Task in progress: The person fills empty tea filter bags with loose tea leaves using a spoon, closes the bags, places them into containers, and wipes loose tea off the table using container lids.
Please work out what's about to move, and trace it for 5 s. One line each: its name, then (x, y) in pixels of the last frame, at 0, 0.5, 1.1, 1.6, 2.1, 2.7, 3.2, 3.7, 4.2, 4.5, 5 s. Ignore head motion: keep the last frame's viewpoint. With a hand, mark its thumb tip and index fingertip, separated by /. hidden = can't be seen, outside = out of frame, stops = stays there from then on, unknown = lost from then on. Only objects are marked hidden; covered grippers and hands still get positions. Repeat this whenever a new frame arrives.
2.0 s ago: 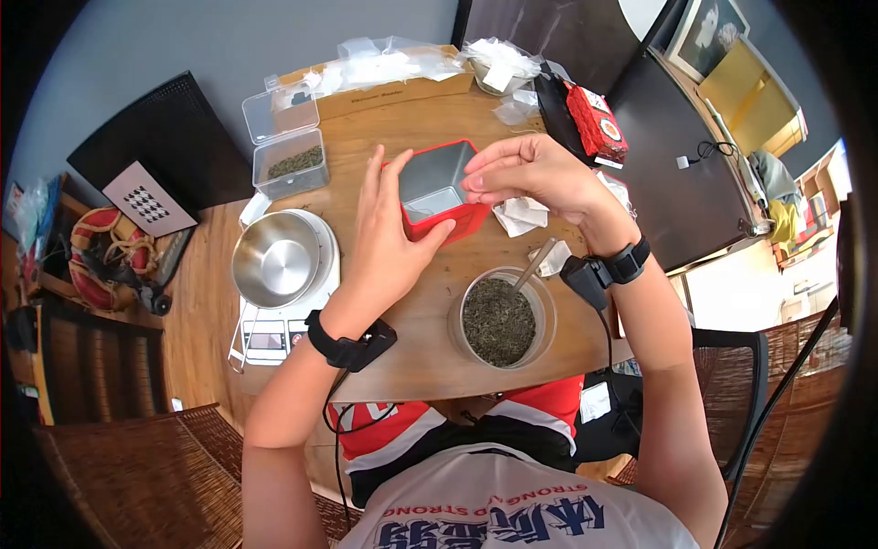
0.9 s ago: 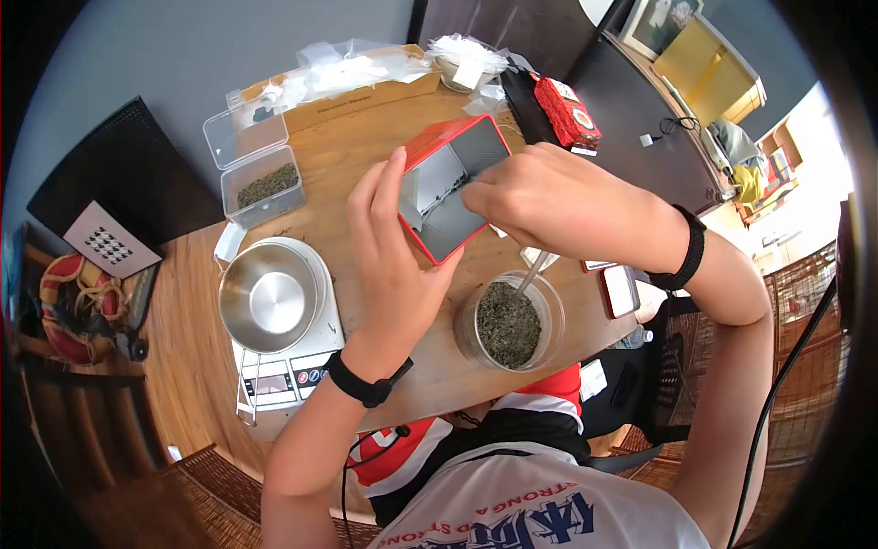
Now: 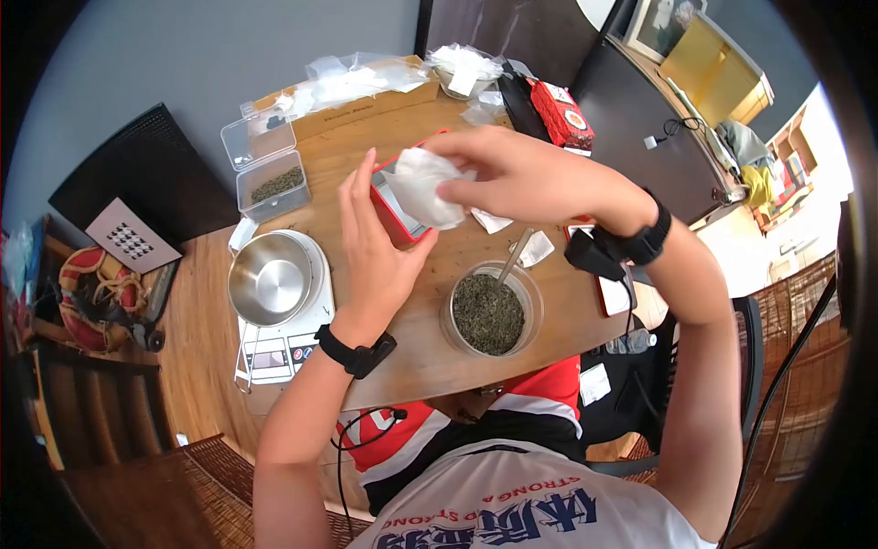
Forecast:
white drawstring tea bag: (428, 185) (557, 176) (570, 162) (544, 183) (479, 265) (480, 265) (485, 261) (487, 255) (482, 261) (481, 261) (481, 268)
left hand: (435, 226)/(372, 149) (425, 213)/(354, 149) (427, 211)/(358, 153) (447, 234)/(431, 191) (455, 263)/(462, 249) (457, 269)/(470, 243) (468, 260)/(480, 250) (457, 257)/(474, 248) (451, 256)/(472, 251) (473, 272)/(482, 256) (463, 264)/(468, 249)
right hand: (442, 198)/(422, 175) (558, 182)/(565, 167) (565, 172)/(573, 167) (550, 186)/(538, 182) (505, 262)/(506, 249) (496, 269)/(494, 256) (498, 256)/(502, 246) (509, 250)/(509, 235) (505, 251)/(501, 242) (505, 254)/(503, 245) (499, 261)/(498, 254)

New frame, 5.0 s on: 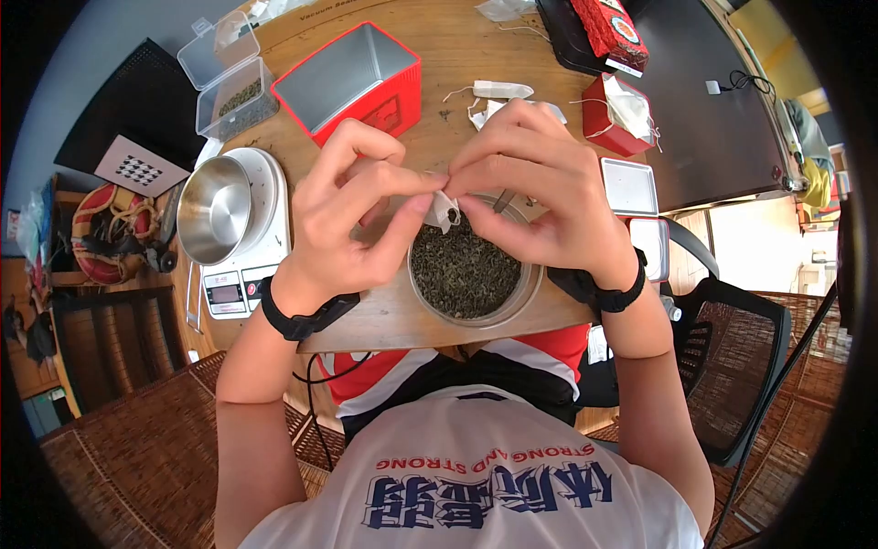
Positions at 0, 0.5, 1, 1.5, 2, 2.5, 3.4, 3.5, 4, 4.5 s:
white drawstring tea bag: (443, 209) (452, 203) (457, 206) (468, 213) (531, 210) (523, 226) (511, 230) (496, 206) (481, 203) (548, 99)
left hand: (422, 198)/(426, 178) (428, 202)/(431, 194) (438, 211)/(432, 206) (440, 213)/(429, 208) (379, 190)/(416, 218) (388, 182)/(406, 230) (377, 170)/(399, 233) (379, 166)/(398, 232) (444, 224)/(430, 217) (447, 226)/(432, 225)
right hand: (474, 200)/(468, 191) (486, 197)/(484, 186) (490, 213)/(483, 175) (463, 237)/(454, 170) (538, 219)/(535, 188) (516, 240)/(518, 213) (502, 196)/(520, 186) (490, 187)/(508, 179) (482, 223)/(497, 192) (555, 109)/(545, 107)

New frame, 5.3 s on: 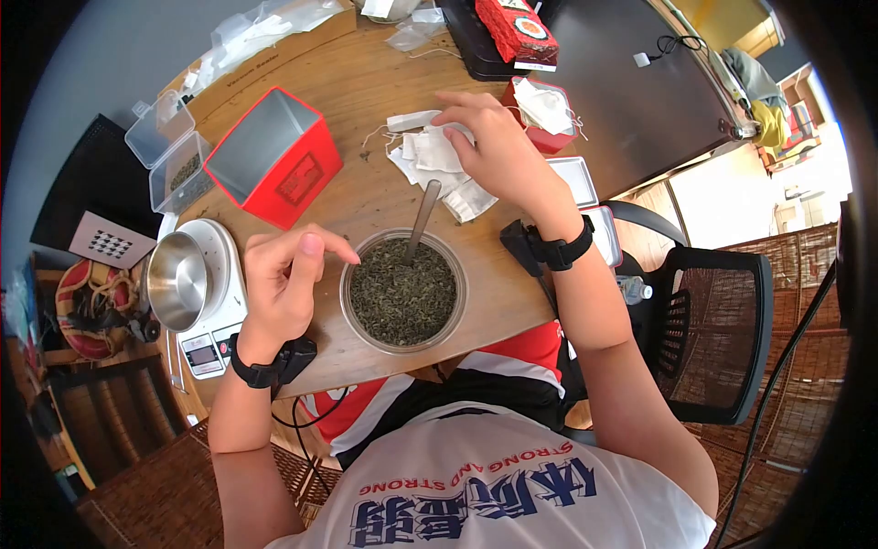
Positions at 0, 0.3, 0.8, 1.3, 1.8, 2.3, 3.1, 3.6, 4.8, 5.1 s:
folded white tea bag: (413, 121) (415, 105) (370, 180) (358, 228) (374, 256) (387, 229) (379, 299) (381, 270) (460, 132) (460, 132)
left hand: (314, 228)/(348, 258) (316, 228)/(348, 260) (358, 258)/(355, 220) (351, 239)/(326, 261) (373, 265)/(342, 272) (360, 270)/(344, 272) (371, 308)/(351, 329) (361, 282)/(361, 300) (368, 216)/(376, 207) (364, 245)/(377, 229)
right hand: (453, 129)/(443, 121) (450, 126)/(438, 117) (423, 170)/(403, 171) (395, 211)/(379, 210) (389, 255)/(382, 230) (400, 216)/(416, 212) (425, 182)/(426, 206) (458, 126)/(437, 151) (527, 122)/(540, 104) (547, 98)/(552, 93)

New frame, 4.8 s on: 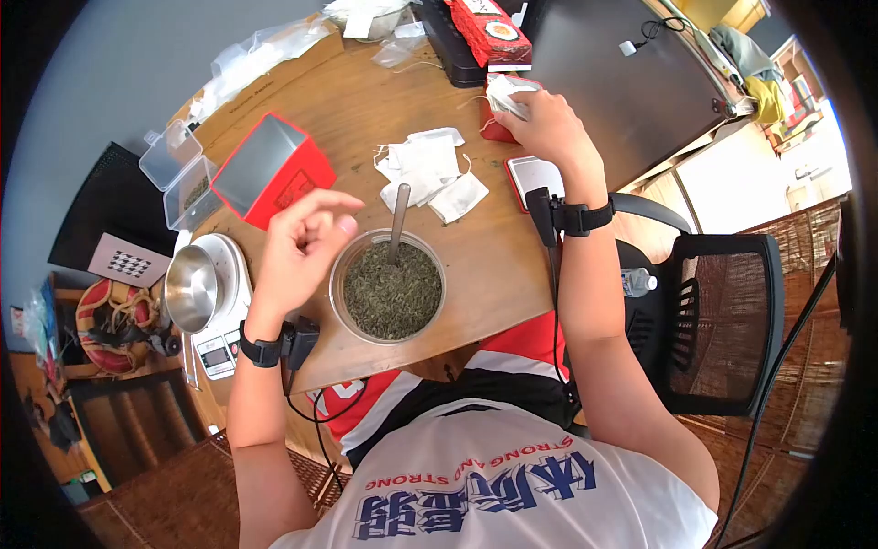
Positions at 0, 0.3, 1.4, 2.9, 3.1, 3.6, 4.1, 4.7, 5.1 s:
small white tea bag: (458, 198) (458, 198) (458, 198) (458, 198) (458, 198) (334, 223) (255, 126) hidden hidden
bunch of white tea bags: (418, 167) (418, 167) (415, 179) (260, 180) stops
white tea filter bag: (510, 93) (523, 89) (419, 180) hidden hidden hidden hidden hidden hidden
left hand: (350, 221)/(358, 213) (351, 248)/(362, 233) (339, 252)/(347, 246) (307, 218)/(314, 223) (226, 217)/(236, 211) (213, 217)/(224, 198) (216, 216)/(224, 196) (264, 217)/(255, 207) (273, 194)/(211, 176)
right hand: (503, 122)/(516, 104) (522, 97)/(528, 92) (437, 171)/(415, 161) (265, 135)/(258, 126) (383, 147)/(377, 154) (340, 203)/(328, 221) (241, 85)/(256, 99) (365, 221)/(369, 198) (355, 176)/(355, 143)

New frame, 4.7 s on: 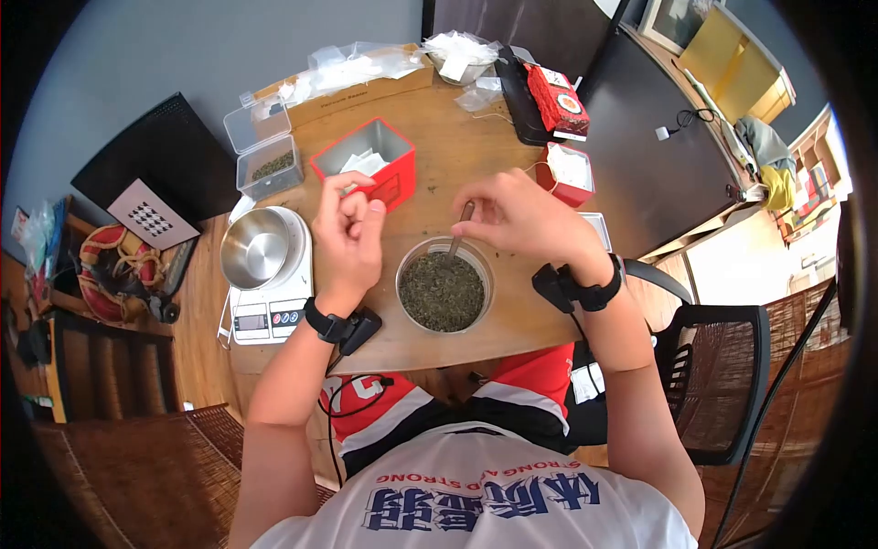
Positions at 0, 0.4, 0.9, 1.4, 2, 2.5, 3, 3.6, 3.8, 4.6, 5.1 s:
large red tin: (366, 165) (368, 167) (346, 142) (382, 117) (368, 145) (360, 155) (373, 159) (367, 182) stops
bunch of white tea bags: (364, 166) (360, 170) (404, 175) (452, 182) (445, 200) stops
white drawstring tea bag: hidden hidden hidden hidden (468, 193) (511, 179) (462, 285) (449, 270) (439, 282) (437, 255) (450, 280)
left hand: (376, 198)/(370, 187) (376, 184)/(329, 148) (368, 163)/(385, 88) (391, 137)/(420, 64) (365, 169)/(331, 107) (366, 171)/(316, 128) (380, 181)/(329, 127) (439, 262)/(434, 256) (421, 270)/(421, 267) (423, 268)/(433, 236) (420, 266)/(434, 259)
right hand: (463, 225)/(465, 209) (468, 187)/(471, 163) (470, 155)/(467, 141) (535, 188)/(535, 180) (474, 217)/(463, 179) (514, 188)/(513, 169) (476, 287)/(467, 261) (468, 264)/(465, 240) (478, 282)/(467, 250) (461, 283)/(458, 249) (457, 270)/(455, 240)

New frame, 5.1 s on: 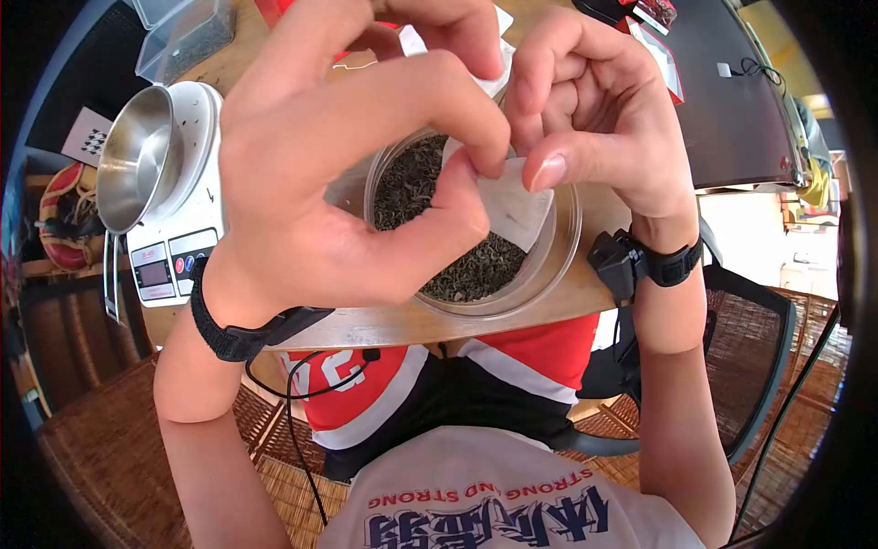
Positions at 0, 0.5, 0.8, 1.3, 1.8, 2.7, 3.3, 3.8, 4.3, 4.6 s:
white drawstring tea bag: (508, 200) (492, 173) (491, 199) (519, 179) (513, 140) (523, 136) (477, 157) (421, 192) (439, 179) (443, 181)
long-handled spoon: (524, 86) (524, 86) (524, 86) (524, 86) (524, 86) (533, 91) (538, 95) (574, 102) (569, 129) (553, 119)
left hand: (429, 157)/(471, 143) (428, 160)/(469, 131) (396, 134)/(422, 116) (479, 186)/(438, 126) (472, 188)/(479, 58) (488, 187)/(493, 23) (488, 221)/(508, 99) (447, 262)/(439, 124) (456, 261)/(427, 128) (473, 278)/(460, 140)
right hand: (534, 180)/(533, 101) (534, 204)/(551, 149) (555, 174)/(546, 157) (581, 165)/(560, 129) (544, 117)/(556, 89) (531, 15)/(572, 4) (544, 24)/(527, 67) (526, 36)/(519, 82) (511, 34)/(507, 78) (514, 23)/(509, 72)

